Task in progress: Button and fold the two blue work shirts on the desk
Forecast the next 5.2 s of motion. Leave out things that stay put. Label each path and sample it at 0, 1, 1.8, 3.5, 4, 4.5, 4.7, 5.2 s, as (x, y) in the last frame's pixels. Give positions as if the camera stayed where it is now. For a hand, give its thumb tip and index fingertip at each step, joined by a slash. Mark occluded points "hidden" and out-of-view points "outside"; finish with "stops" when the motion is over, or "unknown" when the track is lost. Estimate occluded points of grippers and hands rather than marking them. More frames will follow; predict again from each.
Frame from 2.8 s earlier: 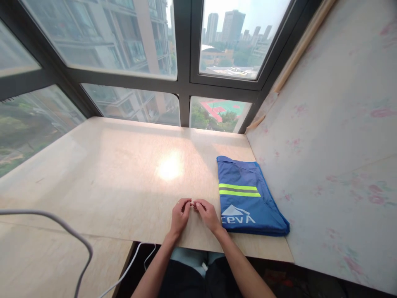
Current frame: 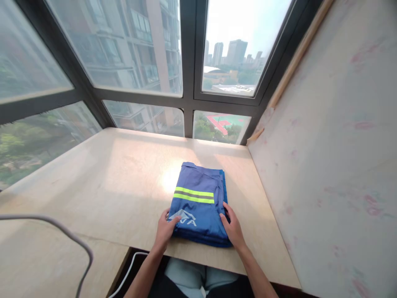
purple-blue work shirt with yellow stripes: (197, 201) (182, 196) (145, 197) (216, 197) (210, 198) (204, 199) (200, 198) (195, 200)
bright blue work shirt with yellow stripes: (225, 195) (208, 187) (173, 197) (144, 197) stops
left hand: (181, 215)/(175, 209) (160, 207)/(154, 203) (116, 207)/(115, 201) (167, 195)/(168, 190) (211, 222)/(205, 205) (187, 210)/(196, 200) (181, 208)/(189, 197) (219, 216)/(206, 199)
right hand: (222, 213)/(223, 203) (207, 208)/(205, 197) (204, 216)/(201, 209) unknown

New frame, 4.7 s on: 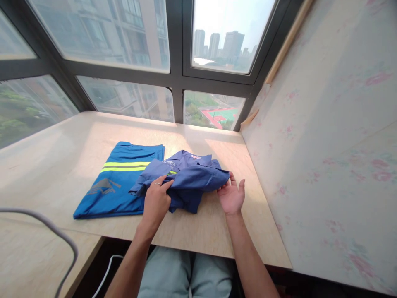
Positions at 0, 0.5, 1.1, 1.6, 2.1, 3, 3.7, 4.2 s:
purple-blue work shirt with yellow stripes: (185, 178) (179, 178) (178, 178) stops
left hand: (163, 191)/(174, 180) (206, 198)/(193, 181) (191, 193)/(196, 185) (198, 197)/(195, 187) (187, 196)/(193, 188) (194, 200)/(196, 201) (190, 200)/(193, 203) (190, 198)/(191, 200)
right hand: (243, 178)/(231, 173) (206, 195)/(205, 190) (203, 191)/(204, 184) (204, 190)/(201, 194) (204, 188)/(203, 193) (202, 190)/(202, 195) (200, 191)/(198, 194) (199, 191)/(197, 192)

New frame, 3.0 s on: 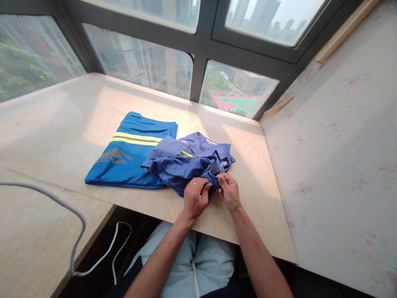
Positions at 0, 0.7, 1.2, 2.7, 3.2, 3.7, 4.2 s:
right hand: (219, 176)/(216, 180) (216, 176)/(212, 179) (215, 176)/(212, 177) (216, 182)/(213, 183) stops

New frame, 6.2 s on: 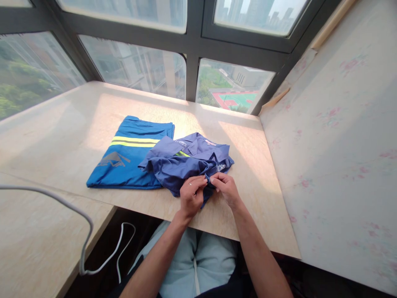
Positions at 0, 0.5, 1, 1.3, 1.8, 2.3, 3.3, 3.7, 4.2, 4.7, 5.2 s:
left hand: (204, 183)/(209, 182) (202, 181)/(205, 180) (200, 178)/(199, 178) (205, 183)/(201, 178) (200, 179)/(200, 177) (193, 181)/(194, 176) (200, 184)/(202, 182) (198, 182)/(201, 181) (201, 190)/(202, 183) (204, 187)/(207, 178) (206, 186)/(207, 182)
right hand: (210, 178)/(211, 183) (209, 178)/(207, 181) (207, 177)/(205, 181) (208, 179)/(206, 183) (211, 177)/(208, 180) (240, 168)/(237, 174) (211, 184)/(209, 182) (212, 182)/(209, 182) (211, 181)/(209, 183) (212, 182)/(210, 186) (211, 181)/(209, 182)

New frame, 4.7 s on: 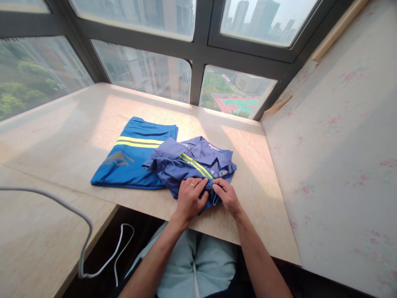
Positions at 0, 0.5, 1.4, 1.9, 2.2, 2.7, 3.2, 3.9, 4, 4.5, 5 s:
left hand: (206, 189)/(209, 180) (208, 188)/(209, 185) (204, 186)/(207, 184) (207, 187)/(208, 182) (205, 187)/(207, 184) (203, 185)/(207, 184) (202, 185)/(207, 185) (201, 186)/(205, 185) (201, 186)/(205, 186) stops
right hand: (214, 185)/(212, 188) (214, 183)/(211, 185) (211, 185)/(207, 182) (212, 184)/(208, 186) (213, 186)/(209, 188) (211, 186)/(208, 187) (210, 185)/(208, 187) (211, 185)/(210, 188) stops

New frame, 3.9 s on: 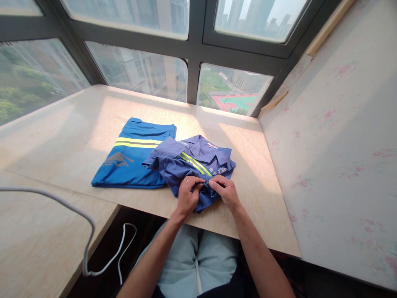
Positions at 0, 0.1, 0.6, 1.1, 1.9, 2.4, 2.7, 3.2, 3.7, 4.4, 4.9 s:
purple-blue work shirt with yellow stripes: (191, 165) (191, 165) (191, 165) (192, 165) (191, 166) (192, 168) (193, 169) (200, 173) stops
left hand: (201, 183)/(204, 183) (200, 183)/(204, 183) (200, 183)/(204, 184) (208, 186)/(204, 186) (202, 184)/(204, 186) (194, 181)/(196, 183) (191, 181)/(193, 184) (183, 186)/(185, 190) (183, 181)/(182, 185) (205, 186)/(203, 182) (204, 186)/(203, 187)
right hand: (210, 182)/(209, 185) (210, 181)/(209, 186) (209, 181)/(209, 186) (209, 183)/(209, 187) (208, 182)/(208, 187) (215, 178)/(215, 184) (220, 176)/(220, 182) (237, 172)/(234, 174) (242, 172)/(236, 172) (238, 173)/(234, 175) (235, 172)/(232, 174)

